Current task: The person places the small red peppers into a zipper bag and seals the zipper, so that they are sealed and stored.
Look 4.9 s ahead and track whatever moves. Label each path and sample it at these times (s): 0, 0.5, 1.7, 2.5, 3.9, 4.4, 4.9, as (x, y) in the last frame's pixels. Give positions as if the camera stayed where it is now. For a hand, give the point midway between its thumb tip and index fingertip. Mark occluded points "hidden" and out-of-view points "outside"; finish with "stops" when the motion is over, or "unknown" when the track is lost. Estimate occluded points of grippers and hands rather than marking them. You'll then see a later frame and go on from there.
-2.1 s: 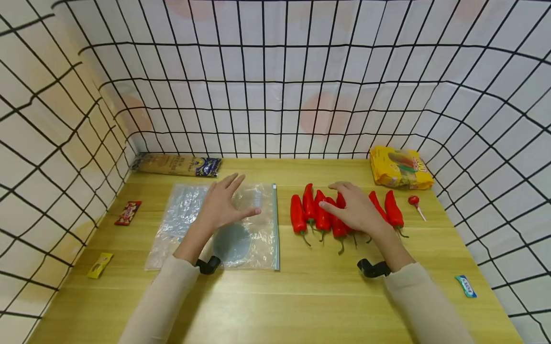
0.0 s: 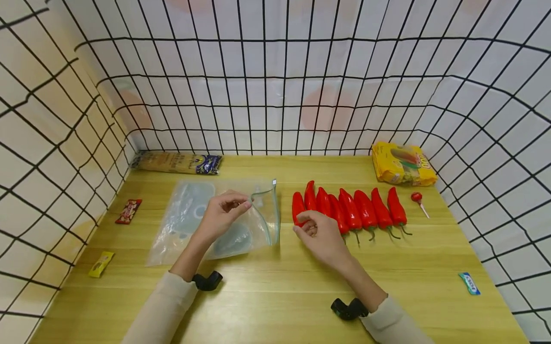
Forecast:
red chili pepper: (299, 210) (298, 210) (256, 227) (253, 223) (231, 230) stops
red chili pepper: (310, 198) (310, 198) (310, 198) (310, 198) (296, 204) (293, 202) (281, 215)
right hand: (299, 224) (302, 220) (273, 225) (288, 220) (302, 204) (305, 204) (303, 215)

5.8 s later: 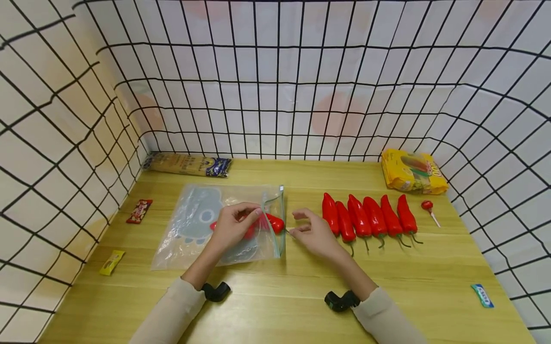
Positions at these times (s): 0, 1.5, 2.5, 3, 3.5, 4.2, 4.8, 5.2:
red chili pepper: (266, 223) (244, 219) (247, 218) (247, 217) (247, 217) hidden hidden hidden
red chili pepper: (330, 214) (330, 214) (322, 219) (314, 221) (312, 216) (260, 237) (263, 238) (249, 244)
right hand: (295, 221) (291, 216) (322, 224) (324, 227) (326, 222) (282, 231) (301, 226) (284, 229)

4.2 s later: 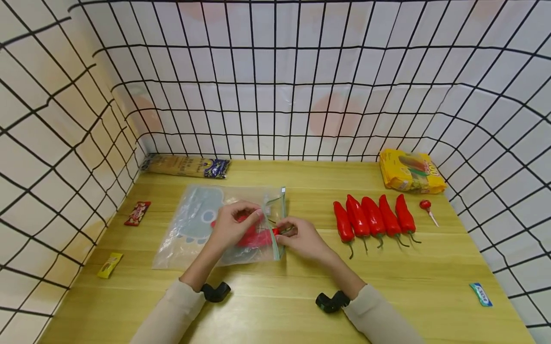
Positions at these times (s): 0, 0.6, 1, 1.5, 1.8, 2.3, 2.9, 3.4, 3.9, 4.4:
red chili pepper: (257, 238) (258, 239) (242, 244) stops
red chili pepper: (343, 222) (343, 222) (343, 222) (343, 222) (346, 223) (334, 226) (303, 220) (268, 218) (258, 222) (258, 225)
right hand: (280, 231) (299, 227) (282, 230) (322, 221) (343, 222) (336, 229) (318, 222) (284, 215) (288, 219) (291, 231)

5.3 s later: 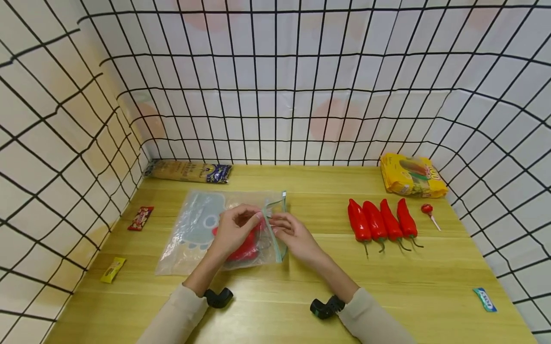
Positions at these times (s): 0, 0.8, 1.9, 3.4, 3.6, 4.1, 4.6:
red chili pepper: (359, 221) (358, 217) (334, 229) (258, 228) (257, 231) (259, 228) (245, 229)
left hand: (266, 214) (254, 211) (253, 213) (257, 213) stops
right hand: (278, 221) (350, 215) (338, 233) (282, 217) (296, 221) (295, 234) (281, 218)

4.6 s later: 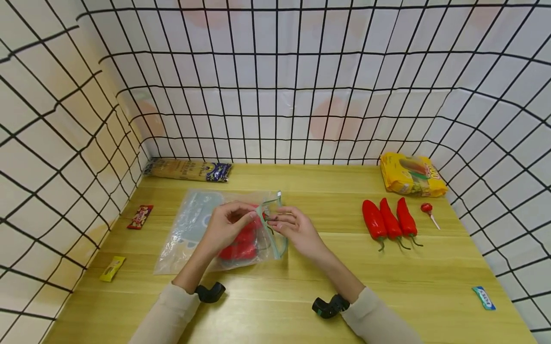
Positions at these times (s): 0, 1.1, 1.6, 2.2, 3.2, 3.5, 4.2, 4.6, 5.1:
red chili pepper: (374, 220) (374, 220) (374, 216) (353, 214) (266, 210) (259, 212) (249, 208) (240, 203) (240, 205)
right hand: (281, 217) (369, 212) (372, 218) (359, 220) (285, 211) (286, 210) (294, 216) (284, 214) (346, 210)

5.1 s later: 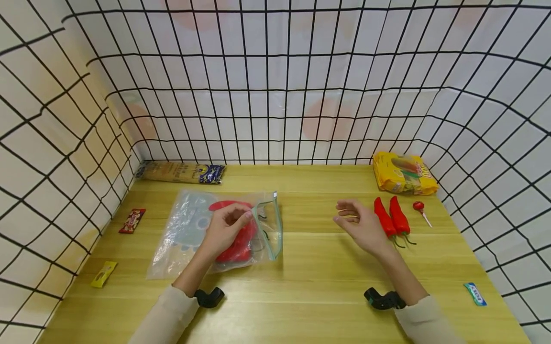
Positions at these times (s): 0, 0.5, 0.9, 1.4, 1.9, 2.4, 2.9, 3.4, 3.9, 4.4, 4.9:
red chili pepper: (384, 219) (383, 217) (375, 217) (357, 216) (298, 219) (259, 213) (252, 213) (247, 214) (227, 218) hidden hidden
right hand: (338, 210) (383, 212) (380, 220) (362, 220) (312, 218) (279, 211) (289, 211) (289, 216) (277, 214) (353, 209) (406, 215)

